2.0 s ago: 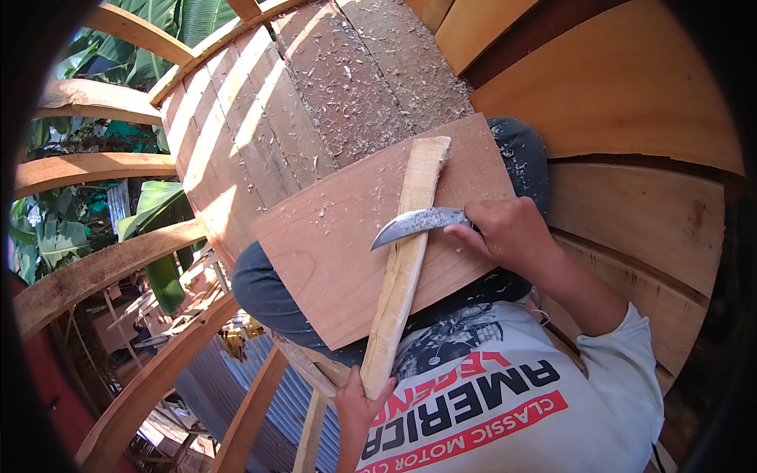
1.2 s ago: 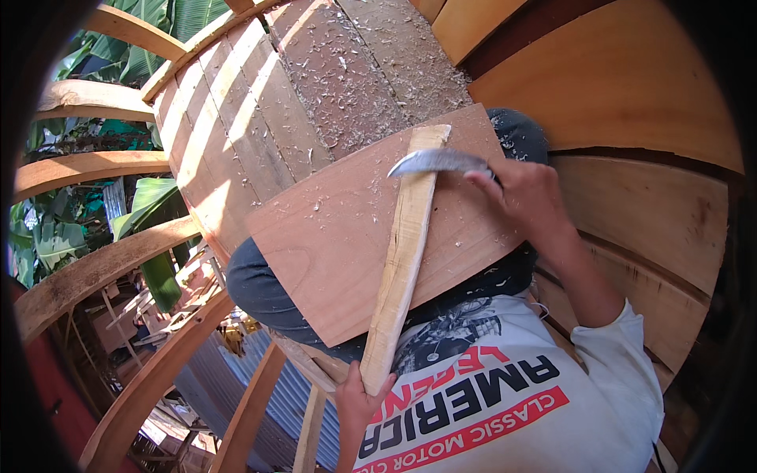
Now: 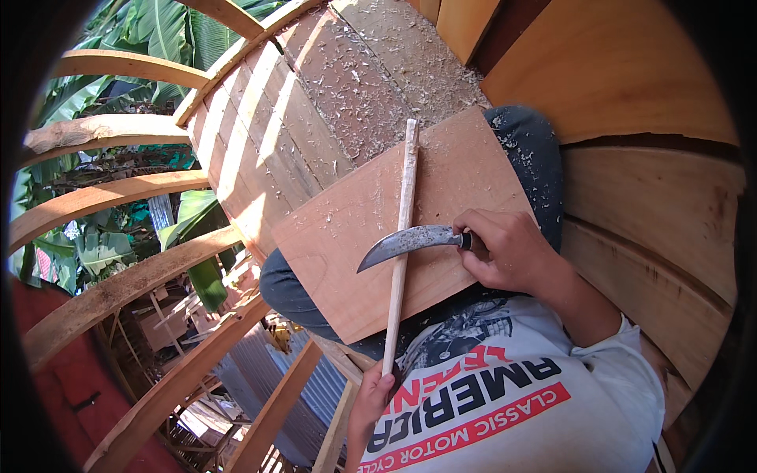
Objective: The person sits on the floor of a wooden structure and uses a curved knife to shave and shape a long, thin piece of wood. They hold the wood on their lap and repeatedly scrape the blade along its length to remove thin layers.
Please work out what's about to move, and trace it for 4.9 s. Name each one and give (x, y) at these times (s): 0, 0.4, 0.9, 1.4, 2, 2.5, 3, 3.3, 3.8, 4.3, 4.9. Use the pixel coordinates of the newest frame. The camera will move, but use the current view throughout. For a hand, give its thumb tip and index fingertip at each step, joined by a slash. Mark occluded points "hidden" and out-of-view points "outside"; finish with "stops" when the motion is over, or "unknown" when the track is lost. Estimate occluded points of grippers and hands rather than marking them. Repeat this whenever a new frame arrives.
curved knife: (426, 236) (426, 183) (473, 160) (447, 188) (438, 206) (446, 176) (430, 222) (426, 220) (425, 221) (416, 232) (431, 171)
long thin piece of wood with bark edge: (402, 251) (397, 246) (413, 249) (413, 249) (410, 250) (416, 250) (418, 252) (418, 253) (422, 252) (419, 251) (413, 248)
left hand: (392, 373)/(400, 372) (388, 368)/(396, 374) (410, 368)/(389, 362) (410, 366)/(392, 357) (414, 366)/(389, 364) (415, 367)/(386, 365) (414, 365)/(386, 363) (415, 364)/(385, 364) (414, 364)/(386, 363) (414, 362)/(388, 361) (407, 363)/(383, 363)
right hand: (460, 252)/(466, 230) (458, 219)/(466, 204) (495, 190)/(515, 192) (474, 202)/(497, 201) (466, 210)/(493, 210) (469, 182)/(497, 178) (459, 219)/(484, 214) (462, 195)/(487, 196) (458, 201)/(482, 199) (447, 205)/(472, 196) (467, 174)/(489, 172)

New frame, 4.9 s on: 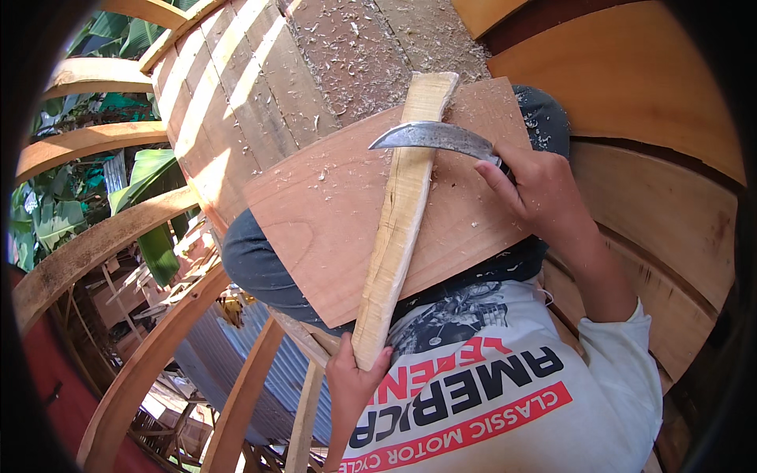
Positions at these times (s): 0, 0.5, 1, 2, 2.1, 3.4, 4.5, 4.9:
curved knife: (446, 136) (451, 121) (455, 121) (427, 186) (421, 203) (465, 122) (448, 200) (481, 92)
long thin piece of wood with bark edge: (400, 220) (393, 215) (385, 228) (408, 219) (409, 222) (433, 203) (447, 191) (444, 193)
left hand: (390, 348)/(362, 348) (386, 349)/(371, 344) (366, 367)/(378, 368) (389, 332)/(406, 336) (391, 332)/(407, 336) (407, 326)/(418, 333) (415, 327)/(421, 335) (415, 330)/(421, 335)
right hand: (491, 145)/(507, 148) (482, 140)/(502, 146) (481, 148)/(505, 157) (463, 213)/(481, 210) (459, 224)/(477, 219) (490, 151)/(508, 155) (477, 206)/(500, 203) (501, 148)/(514, 156)

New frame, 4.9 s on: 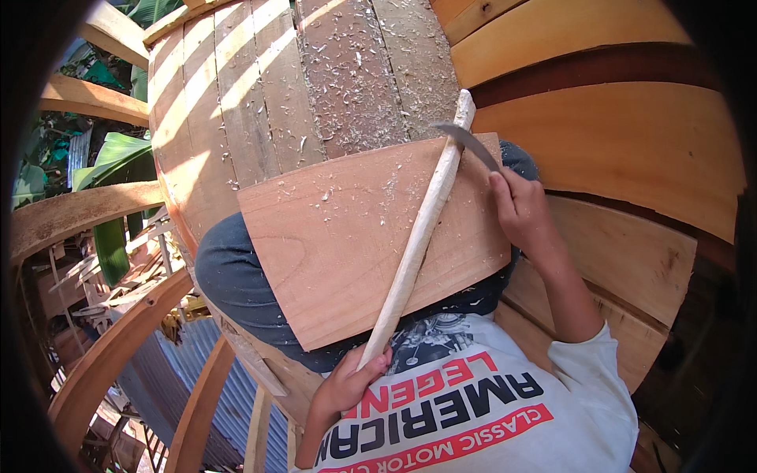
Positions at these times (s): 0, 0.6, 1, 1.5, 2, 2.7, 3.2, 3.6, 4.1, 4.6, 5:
curved knife: (475, 145) (455, 211) (516, 269) (569, 175) (600, 145) (450, 228) (416, 247) (479, 148) (428, 198) (416, 257) (513, 152)
long thin piece of wood with bark edge: (423, 231) (409, 214) (346, 70) (353, 225) (470, 210) (354, 250) (361, 245) (368, 251) (371, 251) (368, 245) (356, 256)
left hand: (388, 357)/(390, 363) (386, 373)/(379, 363) (501, 236)/(482, 212) (521, 216)/(498, 161) (315, 280)/(264, 250) (361, 364)/(339, 364) (371, 360)/(351, 349) (370, 363)/(351, 352) (376, 365)/(361, 348) (375, 364)/(360, 349) (367, 372)/(352, 354)
right hand: (485, 197)/(492, 205) (472, 226)/(482, 226) (514, 264)/(494, 254) (541, 208)/(528, 197) (570, 171)/(570, 177) (462, 248)/(480, 243) (431, 261)/(453, 250) (485, 171)/(504, 180) (443, 214)/(473, 214) (429, 271)/(463, 257) (516, 174)/(533, 193)

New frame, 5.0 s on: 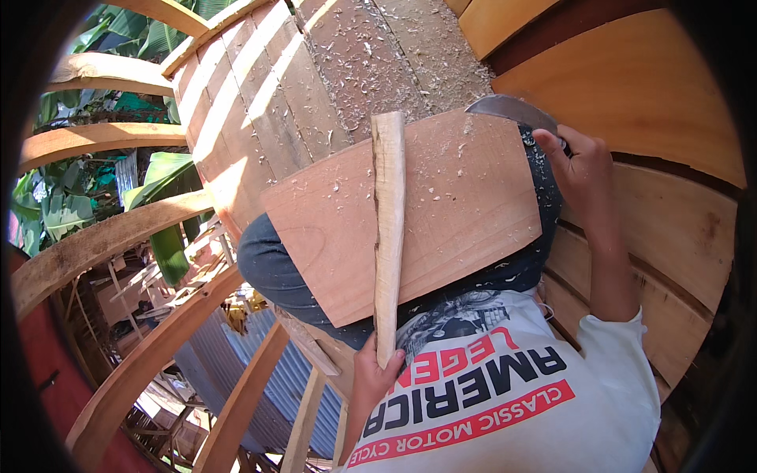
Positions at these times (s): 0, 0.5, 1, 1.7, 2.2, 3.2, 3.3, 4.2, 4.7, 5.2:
curved knife: (524, 112) (432, 223) (539, 99) (478, 152) (488, 141) (488, 129) (469, 182) (428, 229) (407, 260) (431, 182)
long thin piece of wood with bark edge: (389, 236) (396, 226) (396, 236) (419, 235) (433, 243) (445, 241) (445, 240) (397, 244) (372, 248) (390, 251)
left hand: (402, 350)/(390, 332) (408, 344)/(393, 327) (405, 351)/(391, 331) (417, 347)/(398, 333) (417, 350)/(388, 343) (414, 353)/(394, 336) (415, 354)/(398, 335) (387, 357)/(392, 345) (367, 355)/(391, 349) (368, 347)/(393, 353)
right hand: (529, 135)/(557, 155) (444, 235)/(483, 216) (538, 122)/(561, 146) (491, 166)/(530, 175) (489, 176)/(522, 186) (490, 157)/(521, 164) (485, 173)/(512, 170) (448, 248)/(474, 235) (449, 260)/(453, 248) (461, 206)/(478, 202)

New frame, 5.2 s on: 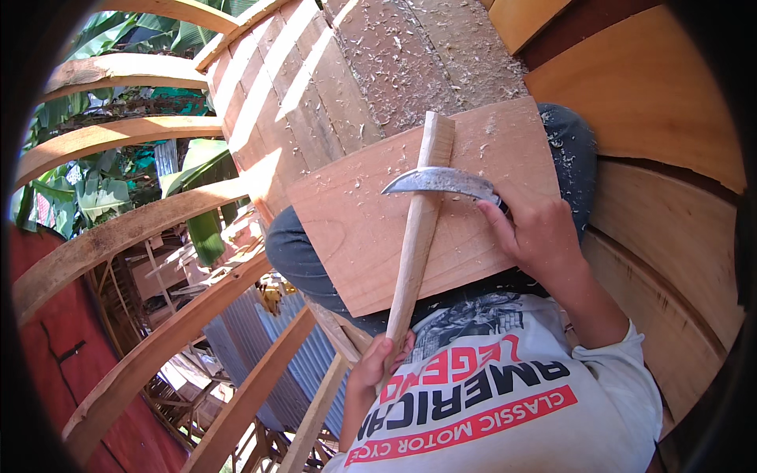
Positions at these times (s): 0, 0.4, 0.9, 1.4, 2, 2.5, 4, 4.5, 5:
curved knife: (453, 181) (447, 237) (428, 270) (483, 165) (499, 109) (461, 191) (440, 228) (476, 208) (489, 205)
long thin piece of wood with bark edge: (415, 246) (427, 222) (426, 224) (443, 220) (447, 216) (440, 214) (450, 214) (474, 217) (484, 221)
left hand: (385, 337)/(411, 345) (402, 330)/(416, 337) (404, 330)/(415, 338) (415, 329)/(418, 332) (420, 331)/(417, 329) (419, 324)/(417, 324) (420, 328)/(422, 330) (436, 332)/(426, 321) (439, 333)/(430, 318)
right hand: (482, 207)/(500, 204) (471, 252)/(495, 245) (458, 267)/(481, 260) (499, 184)/(521, 190) (504, 160)/(529, 172) (486, 199)/(515, 196) (470, 231)/(496, 223) (489, 224)/(517, 223) (495, 236)/(520, 228)

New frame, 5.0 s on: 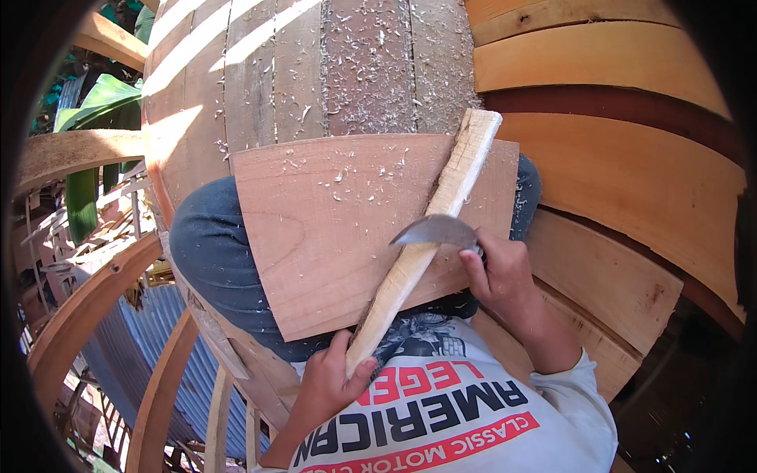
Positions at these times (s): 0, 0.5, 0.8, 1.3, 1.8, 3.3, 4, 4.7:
curved knife: (445, 229) (484, 186) (464, 217) (470, 217) (521, 145) (478, 189) (502, 158) (591, 112)
long thin piece of wood with bark edge: (426, 242) (433, 246) (433, 246) (437, 250) (436, 249) (546, 91) (482, 81) (485, 126)
left hand: (375, 358)/(355, 341) (378, 358)/(357, 339) (379, 358)/(358, 340) (378, 361)/(357, 343) (375, 360)/(356, 342) (457, 267)/(408, 244) (399, 290)/(349, 269) (397, 306)/(354, 298)
right hand: (449, 261)/(472, 256) (472, 218)/(492, 227) (469, 237)/(492, 239) (477, 225)/(495, 235) (510, 178)/(508, 206) (491, 240)/(501, 220) (528, 192)/(543, 181) (592, 149)/(584, 178)

